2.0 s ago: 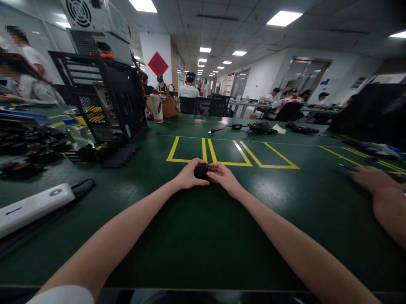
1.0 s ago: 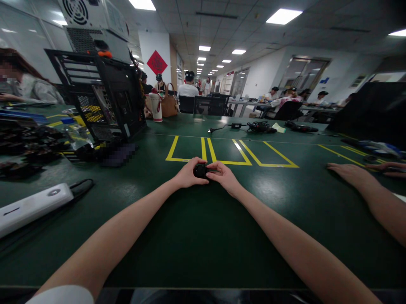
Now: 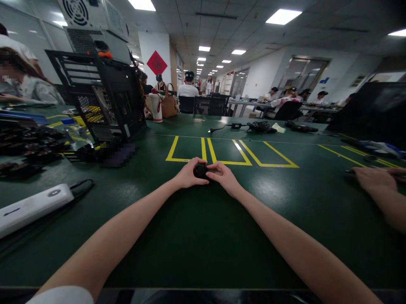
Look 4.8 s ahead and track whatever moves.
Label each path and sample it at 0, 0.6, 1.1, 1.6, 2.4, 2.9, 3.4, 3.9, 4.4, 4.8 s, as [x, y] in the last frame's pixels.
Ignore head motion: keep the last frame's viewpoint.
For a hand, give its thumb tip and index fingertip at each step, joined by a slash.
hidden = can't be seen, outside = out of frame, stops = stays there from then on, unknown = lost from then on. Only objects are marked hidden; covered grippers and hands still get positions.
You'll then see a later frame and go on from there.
small black plastic part: [200, 171] [200, 170] [200, 171] [200, 171] [200, 171] [197, 170] [197, 172] [186, 193] [127, 266] [110, 291]
left hand: [208, 183]/[207, 164] [207, 182]/[206, 164] [207, 183]/[206, 164] [207, 182]/[207, 164] [207, 182]/[207, 164] [204, 178]/[203, 164] [204, 181]/[204, 162] [191, 206]/[196, 179] [131, 295]/[166, 266] [113, 292]/[134, 269]
right hand: [208, 175]/[209, 168] [207, 175]/[208, 168] [208, 176]/[208, 169] [207, 177]/[208, 167] [208, 179]/[208, 168] [208, 184]/[208, 168] [210, 183]/[209, 170] [214, 202]/[210, 184] outside/[154, 247] outside/[149, 254]

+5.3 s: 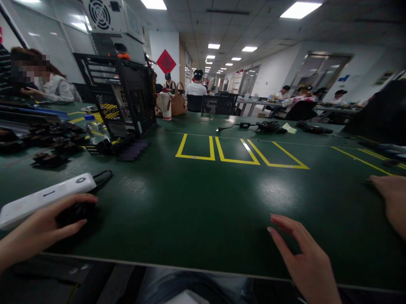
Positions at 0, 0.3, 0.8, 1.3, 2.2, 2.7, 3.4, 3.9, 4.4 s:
small black plastic part: [76, 212] [103, 204] [138, 194] [207, 162] [209, 168] stops
right hand: [270, 233]/[271, 220] [274, 233]/[274, 221] [250, 226]/[243, 215] [211, 160]/[210, 160] [217, 170]/[215, 163] stops

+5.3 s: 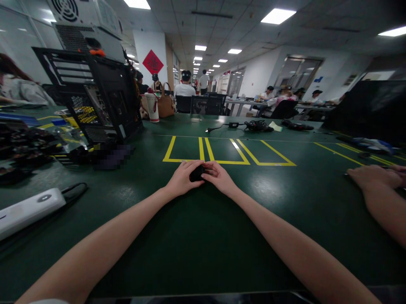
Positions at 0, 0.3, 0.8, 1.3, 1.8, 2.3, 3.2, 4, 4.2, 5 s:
small black plastic part: [197, 173] [197, 173] [197, 174] [197, 174] [197, 174] [196, 174] [194, 174] [193, 175] [192, 177] [188, 179]
left hand: [202, 181]/[206, 162] [202, 182]/[205, 163] [202, 183]/[205, 164] [200, 181]/[204, 163] [200, 181]/[204, 163] [200, 181]/[204, 163] [199, 182]/[202, 163] [197, 183]/[201, 164] [196, 184]/[200, 165] [193, 188]/[197, 168]
right hand: [203, 176]/[203, 166] [204, 177]/[202, 168] [203, 176]/[201, 168] [203, 176]/[203, 168] [203, 176]/[202, 168] [203, 176]/[202, 168] [200, 177]/[199, 168] [199, 176]/[198, 169] [198, 177]/[196, 168] [195, 183]/[196, 174]

